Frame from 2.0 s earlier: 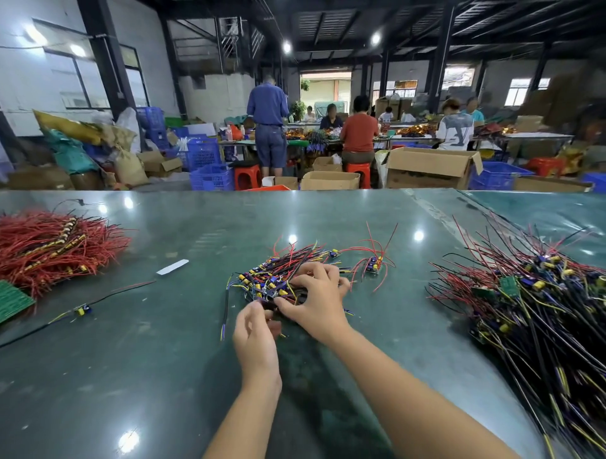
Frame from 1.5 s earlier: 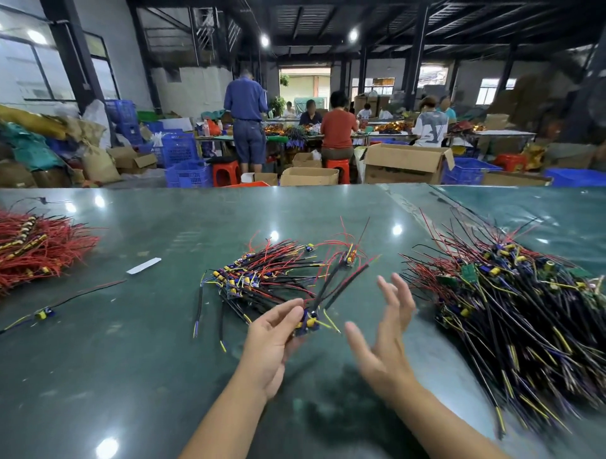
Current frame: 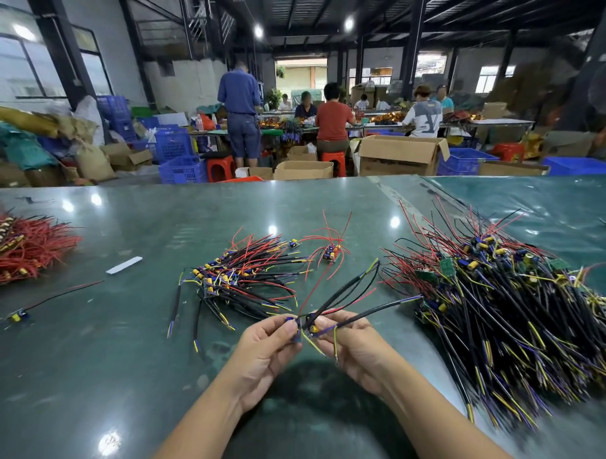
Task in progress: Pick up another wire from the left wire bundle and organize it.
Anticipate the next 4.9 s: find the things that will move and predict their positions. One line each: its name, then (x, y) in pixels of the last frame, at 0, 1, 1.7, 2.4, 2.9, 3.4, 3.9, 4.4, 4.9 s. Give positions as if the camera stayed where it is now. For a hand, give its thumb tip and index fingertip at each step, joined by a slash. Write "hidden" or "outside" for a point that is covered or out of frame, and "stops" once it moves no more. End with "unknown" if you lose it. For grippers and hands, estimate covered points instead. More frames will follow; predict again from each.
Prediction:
black and red wire with small circuit board: (313, 326) (296, 343) (300, 344) (288, 305) (295, 312) (288, 315) (293, 311) (285, 319) (279, 322)
black and red wire with small circuit board: (294, 327) (217, 319) stops
left hand: (294, 325)/(300, 318) (293, 324)/(297, 326) (296, 333)/(298, 328) (261, 305)/(259, 306) (287, 310)/(298, 305) (212, 299)/(234, 289) (293, 316)/(294, 300) (290, 321)/(291, 313) (291, 325)/(285, 315)
right hand: (312, 323)/(310, 319) (302, 339)/(294, 329) (305, 328)/(310, 318) (326, 305)/(321, 304) (330, 307)/(328, 309) (326, 310)/(323, 311) (328, 309)/(324, 311) (320, 318)/(318, 319) (315, 321)/(315, 318)

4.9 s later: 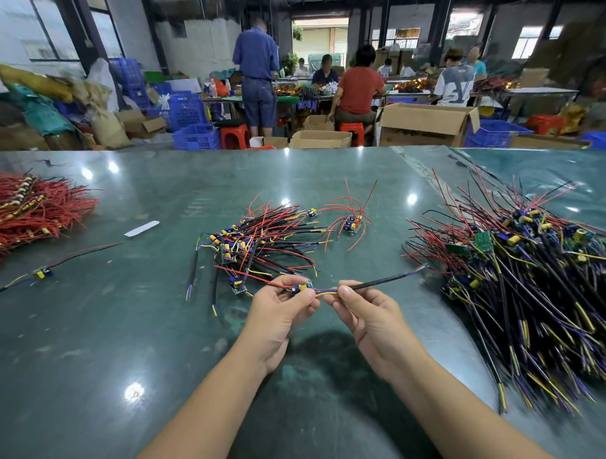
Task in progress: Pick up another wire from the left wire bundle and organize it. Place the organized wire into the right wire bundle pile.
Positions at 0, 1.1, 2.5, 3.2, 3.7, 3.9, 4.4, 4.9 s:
black and red wire with small circuit board: (301, 289) (305, 287) (309, 295) (321, 280) (421, 278) (414, 280) stops
black and red wire with small circuit board: (237, 284) (237, 284) (237, 284) (237, 284) (237, 284) (237, 284) (244, 280) (326, 313)
left hand: (313, 292)/(307, 282) (314, 291)/(308, 282) (288, 273)/(312, 280) (195, 269)/(217, 253) (208, 273)/(212, 259) (221, 274)/(225, 258) (250, 285)/(248, 264) (341, 328)/(329, 302)
right hand: (339, 290)/(339, 287) (404, 262)/(400, 264) (338, 294)/(348, 314) (352, 277)/(355, 297) (468, 298)/(457, 296) (437, 278)/(432, 282) (329, 312)/(321, 307) (330, 301)/(326, 291)

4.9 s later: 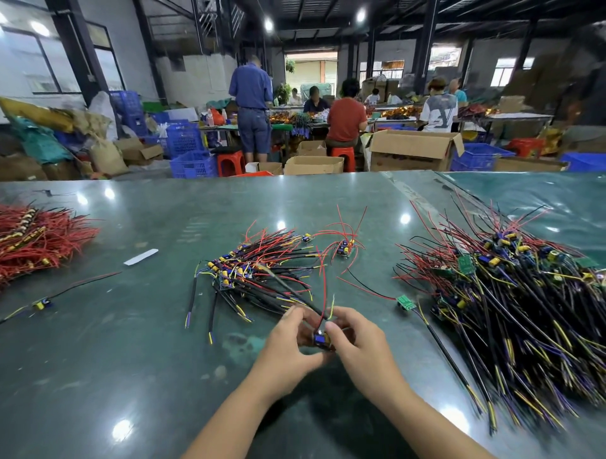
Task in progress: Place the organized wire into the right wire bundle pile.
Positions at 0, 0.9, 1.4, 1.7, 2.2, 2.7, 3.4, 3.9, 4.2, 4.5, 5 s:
black and red wire with small circuit board: (322, 338) (312, 318) (308, 317) (316, 308) (306, 315) (305, 317) (304, 320) (311, 334) (312, 333) (314, 330) (310, 328)
left hand: (337, 353)/(324, 327) (298, 310)/(305, 312) (289, 313)/(297, 304) (252, 299)/(258, 286) (268, 290)/(301, 297) (313, 313)/(317, 307) (315, 318)/(318, 315) (318, 327)/(321, 333) (313, 317)/(311, 323) (311, 312)/(309, 321) (309, 312)/(307, 320)
right hand: (325, 326)/(321, 316) (338, 318)/(338, 321) (332, 318)/(335, 319) (342, 310)/(347, 311) (333, 314)/(337, 315) (332, 315)/(336, 314) (333, 322)/(335, 321) (336, 326)/(335, 322) (334, 326)/(328, 314) (337, 326)/(331, 313) (336, 333)/(334, 320)

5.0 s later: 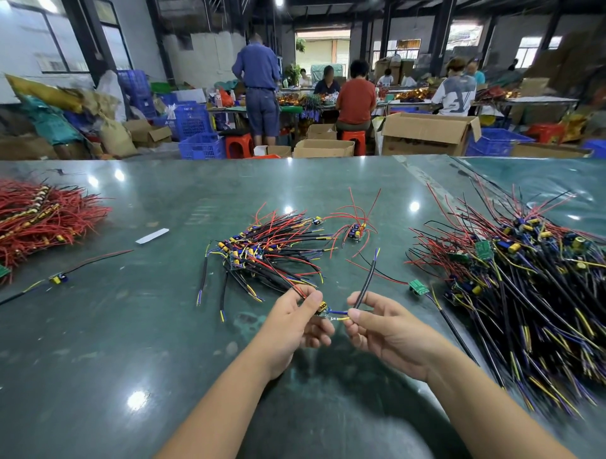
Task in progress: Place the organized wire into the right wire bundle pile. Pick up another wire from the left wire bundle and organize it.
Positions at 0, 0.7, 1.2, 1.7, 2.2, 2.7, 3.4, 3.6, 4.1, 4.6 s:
black and red wire with small circuit board: (322, 309) (316, 312) (315, 312) (311, 302) (297, 298) (340, 263) (414, 267) stops
left hand: (321, 293)/(318, 301) (332, 313)/(330, 311) (327, 316)/(326, 311) (323, 307)/(323, 301) (310, 303)/(311, 296) (315, 302)/(315, 282) (246, 282)/(257, 268) (243, 273)/(238, 250) (244, 261)/(235, 244) (235, 225)/(227, 216)
right hand: (349, 315)/(346, 301) (363, 288)/(354, 294) (426, 275)/(415, 275) (420, 277)/(414, 278) (403, 276)/(411, 270) (380, 290)/(363, 271) (380, 313)/(371, 301) (366, 315)/(355, 302) (365, 313)/(355, 304) (361, 313)/(350, 302)

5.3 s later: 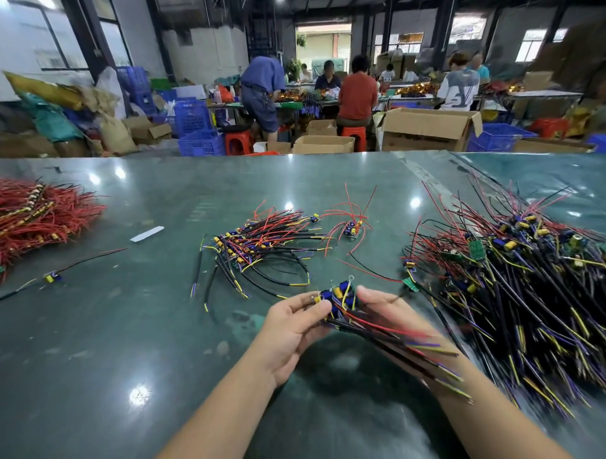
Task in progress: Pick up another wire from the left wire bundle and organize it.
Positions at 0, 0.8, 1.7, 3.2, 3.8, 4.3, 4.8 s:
pair of wires on joined circuit boards: (327, 299) (310, 320) (272, 296) (280, 246) stops
black and red wire with small circuit board: (341, 293) (330, 320) (346, 304) (322, 312) (292, 291) (306, 293) (318, 294)
black and red wire with small circuit board: (348, 296) (321, 328) (276, 306) (313, 308) (381, 304) (323, 298) (323, 298)
left hand: (330, 308)/(332, 300) (316, 321)/(323, 312) (277, 299)/(286, 289) (319, 315)/(320, 307) (290, 285)/(299, 276) (301, 288)/(303, 284) (307, 284)/(320, 285)
right hand: (354, 293)/(330, 300) (330, 316)/(317, 317) (345, 305)/(333, 310) (319, 315)/(314, 313) (383, 303)/(387, 315) (360, 305)/(351, 292) (344, 285)/(343, 291)

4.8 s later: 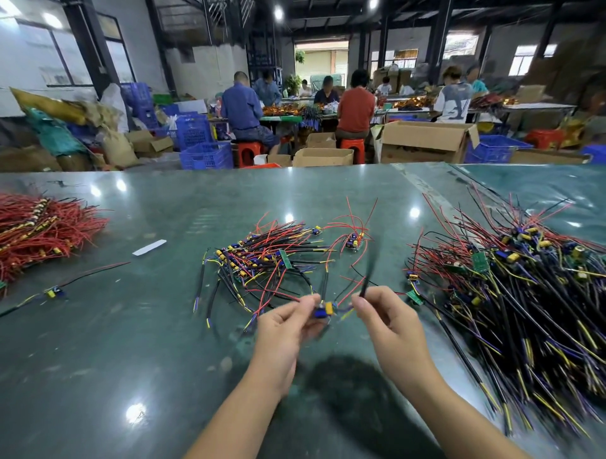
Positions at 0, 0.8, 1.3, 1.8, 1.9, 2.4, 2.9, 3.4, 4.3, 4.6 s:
black and red wire with small circuit board: (324, 309) (311, 308) (335, 296) (321, 325) (315, 323) (310, 313) (299, 308) (294, 313) (435, 291) (432, 293)
left hand: (312, 299)/(325, 300) (220, 291)/(222, 292) (326, 294)/(328, 290) (350, 329)/(336, 320) (342, 326)/(334, 319) (331, 316)/(328, 306) (311, 310)/(315, 300) (312, 317)/(308, 304) (305, 314)/(310, 301) (304, 316)/(313, 306)
right hand: (350, 300)/(350, 306) (351, 302)/(345, 307) (370, 295)/(367, 302) (346, 309)/(350, 310) (345, 310)/(349, 309) (372, 292)/(354, 302) (416, 285)/(397, 283) (389, 287)/(416, 251) (437, 309)/(425, 294) (324, 337)/(317, 305)

